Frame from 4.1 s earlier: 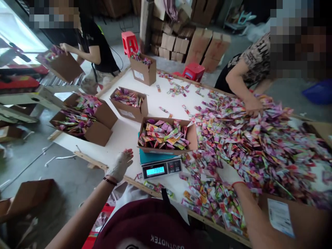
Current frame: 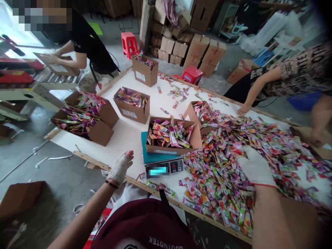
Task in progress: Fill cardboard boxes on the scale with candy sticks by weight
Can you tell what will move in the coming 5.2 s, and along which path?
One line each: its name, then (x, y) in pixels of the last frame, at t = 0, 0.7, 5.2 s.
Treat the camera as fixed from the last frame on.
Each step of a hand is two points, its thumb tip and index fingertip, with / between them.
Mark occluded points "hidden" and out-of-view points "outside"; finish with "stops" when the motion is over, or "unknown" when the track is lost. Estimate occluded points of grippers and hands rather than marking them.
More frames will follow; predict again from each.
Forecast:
open cardboard box of candy sticks: (172, 136) (167, 136) (164, 142)
left hand: (131, 151)/(132, 152) (156, 131)/(151, 121) (123, 138)/(126, 136)
right hand: (232, 153)/(237, 154) (175, 135)/(174, 133) (219, 135)/(216, 127)

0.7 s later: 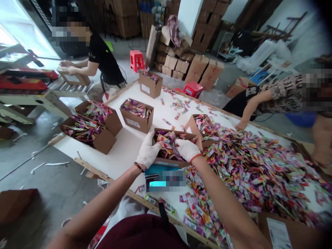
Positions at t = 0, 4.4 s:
left hand: (160, 141)/(156, 132) (129, 147)/(130, 145)
right hand: (178, 147)/(177, 144) (221, 149)/(219, 140)

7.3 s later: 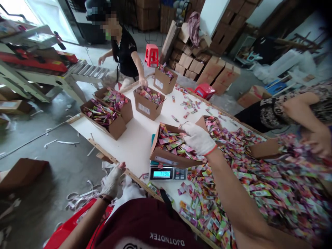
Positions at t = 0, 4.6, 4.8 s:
open cardboard box of candy sticks: (174, 147) (185, 150) (188, 149)
left hand: (122, 163)/(125, 163) (148, 147)/(151, 150) (136, 157)/(140, 158)
right hand: (184, 133)/(180, 130) (209, 154)/(209, 147) (221, 153)/(228, 138)

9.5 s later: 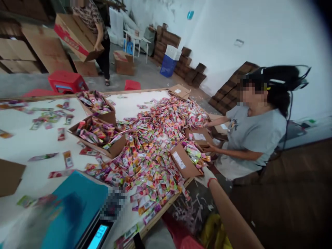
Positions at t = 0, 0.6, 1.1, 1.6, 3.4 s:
open cardboard box of candy sticks: hidden hidden (105, 209) (46, 235) (46, 235)

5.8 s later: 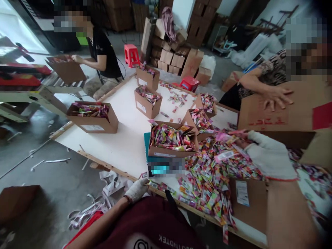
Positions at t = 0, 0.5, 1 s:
left hand: (146, 187)/(150, 185) (154, 201)/(158, 196) (151, 195)/(153, 192)
right hand: (235, 141)/(234, 137) (240, 163)/(235, 160) (231, 158)/(225, 155)

